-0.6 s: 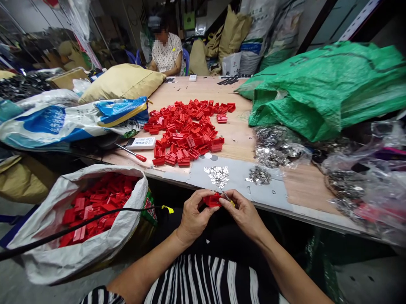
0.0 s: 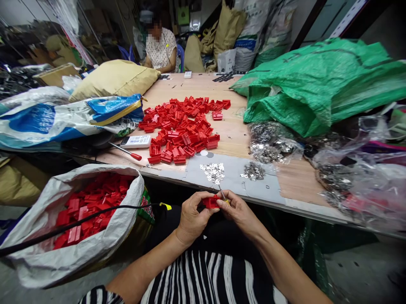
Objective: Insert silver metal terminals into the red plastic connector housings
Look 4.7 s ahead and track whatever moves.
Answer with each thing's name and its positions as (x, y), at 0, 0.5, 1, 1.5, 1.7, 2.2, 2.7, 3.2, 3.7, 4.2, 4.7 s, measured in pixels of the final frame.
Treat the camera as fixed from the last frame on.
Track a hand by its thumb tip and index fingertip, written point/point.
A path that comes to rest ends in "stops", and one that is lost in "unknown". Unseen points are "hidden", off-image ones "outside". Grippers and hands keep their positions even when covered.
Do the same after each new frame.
red plastic connector housing: (211, 202) (213, 205) (203, 192) (200, 189) (200, 188) (200, 189) (207, 188) (212, 189) (212, 190) (211, 191) (213, 194)
small yellow-handled screwdriver: (223, 195) (224, 198) (238, 184) hidden hidden hidden (223, 180) (227, 183) (225, 184) (226, 186) (225, 188)
left hand: (218, 208)/(214, 196) (218, 211)/(215, 199) (206, 197)/(199, 186) (203, 193)/(198, 180) (203, 192)/(198, 179) (204, 193)/(198, 181) (214, 192)/(207, 181) (219, 194)/(213, 183) (219, 195)/(212, 184) (217, 195)/(215, 185) (218, 197)/(219, 187)
right hand: (218, 198)/(217, 199) (221, 202)/(220, 202) (228, 185)/(228, 184) (217, 181)/(213, 179) (217, 181)/(214, 181) (219, 175)/(217, 174) (217, 182)/(216, 182) (220, 184)/(220, 186) (221, 185)/(218, 184) (220, 185)/(219, 185) (218, 188)/(219, 188)

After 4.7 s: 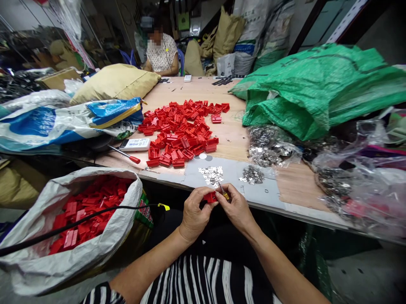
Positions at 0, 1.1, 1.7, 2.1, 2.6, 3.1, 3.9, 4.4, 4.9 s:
red plastic connector housing: (211, 198) (200, 185) (198, 182) (199, 183) (199, 182) (199, 186) (198, 199) (176, 195) hidden
small yellow-handled screwdriver: (223, 192) (213, 188) (209, 189) (208, 188) (207, 187) (213, 193) hidden hidden hidden
left hand: (215, 201)/(217, 191) (205, 190)/(204, 180) (203, 188)/(206, 176) (203, 188)/(206, 177) (204, 188)/(206, 178) (205, 188)/(200, 177) (193, 190)/(198, 191) (166, 188)/(179, 188) (154, 195)/(170, 191)
right hand: (216, 192)/(217, 192) (218, 189)/(212, 187) (212, 189)/(206, 189) (213, 190)/(207, 189) (210, 188)/(206, 189) (218, 193)/(211, 185) (208, 195)/(198, 192) (180, 193)/(178, 194) (118, 198)/(112, 189)

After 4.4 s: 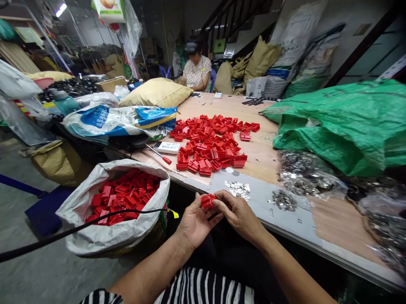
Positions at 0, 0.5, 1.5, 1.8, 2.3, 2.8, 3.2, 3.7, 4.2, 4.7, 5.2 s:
red plastic connector housing: hidden hidden (206, 172) (211, 194) (224, 207) (237, 214) (248, 225) (249, 228) (245, 216) (248, 219) (246, 223)
small yellow-handled screwdriver: hidden hidden hidden hidden hidden (275, 204) (261, 214) (261, 215) (272, 217) (265, 217) (263, 219)
silver metal terminal: hidden hidden hidden hidden hidden (284, 207) (251, 213) (251, 214) (257, 216) (256, 214) hidden
left hand: (198, 193)/(209, 196) (183, 197)/(197, 197) (199, 197)/(202, 198) (213, 194)/(208, 188) (230, 209)/(221, 198) (241, 213)/(239, 204) (250, 210)/(251, 218) (251, 213)/(249, 221) (253, 221)/(246, 207) (246, 210)/(250, 210) (246, 213)/(250, 218)
right hand: (214, 200)/(210, 201) (160, 192)/(154, 182) (209, 177)/(211, 176) (215, 199)/(216, 199) (283, 207)/(281, 205) (275, 205)/(272, 203) (255, 215)/(254, 217) (254, 216)/(256, 221) (264, 217)/(263, 218) (262, 217)/(259, 215) (262, 220)/(255, 219)

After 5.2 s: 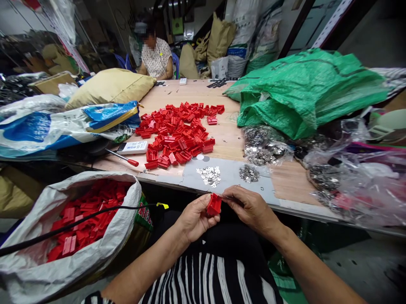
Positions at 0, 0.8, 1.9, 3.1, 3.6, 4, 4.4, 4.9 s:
red plastic connector housing: (214, 205) (214, 208) (212, 201) (208, 204) (191, 190) (191, 188) (190, 186) (193, 184)
small yellow-handled screwdriver: (227, 198) (223, 197) (226, 194) (221, 196) (216, 188) (212, 182) (208, 177) (208, 183)
left hand: (212, 196)/(217, 199) (213, 198)/(217, 198) (216, 208)/(218, 194) (208, 209)/(207, 198) (192, 193)/(189, 185) (193, 191)/(190, 184) (190, 185)/(188, 175) (192, 183)/(192, 173)
right hand: (226, 198)/(221, 199) (225, 199)/(219, 202) (218, 196)/(225, 198) (215, 202)/(215, 199) (207, 179)/(207, 179) (207, 179)/(206, 179) (207, 176)/(205, 176) (201, 187)/(203, 190)

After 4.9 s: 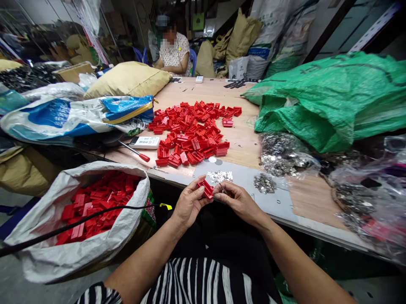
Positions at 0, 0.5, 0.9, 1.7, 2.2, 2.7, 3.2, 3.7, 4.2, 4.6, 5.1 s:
red plastic connector housing: (206, 188) (207, 188) (203, 184) (205, 185) (201, 191) (209, 202) (203, 191) (209, 187) (209, 187) (209, 186) (207, 190)
small yellow-handled screwdriver: (221, 189) (224, 186) (215, 190) (217, 194) (217, 197) (218, 196) (220, 196) (219, 193) (216, 193) (219, 195) (223, 199)
left hand: (205, 187)/(205, 176) (211, 193)/(208, 177) (208, 191)/(210, 177) (207, 189)/(212, 179) (209, 196)/(207, 186) (205, 195)/(207, 196) (209, 193)/(200, 181) (213, 194)/(218, 181) (213, 194)/(219, 180) (215, 193)/(219, 180) (215, 194)/(211, 182)
right hand: (214, 193)/(215, 196) (221, 191)/(214, 188) (218, 193)/(211, 190) (215, 191)/(210, 192) (223, 195)/(216, 190) (219, 207)/(210, 193) (224, 200)/(219, 198) (222, 195)/(215, 191) (221, 195)/(213, 193) (219, 194)/(213, 194) (229, 195)/(220, 187)

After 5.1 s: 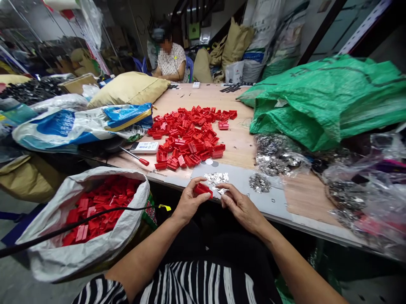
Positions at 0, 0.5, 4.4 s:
red plastic connector housing: (203, 190) (202, 199) hidden
left hand: (210, 194)/(207, 182) (199, 191)/(203, 191) (204, 201)/(197, 190)
right hand: (223, 195)/(216, 187) (212, 201)/(203, 190) unknown

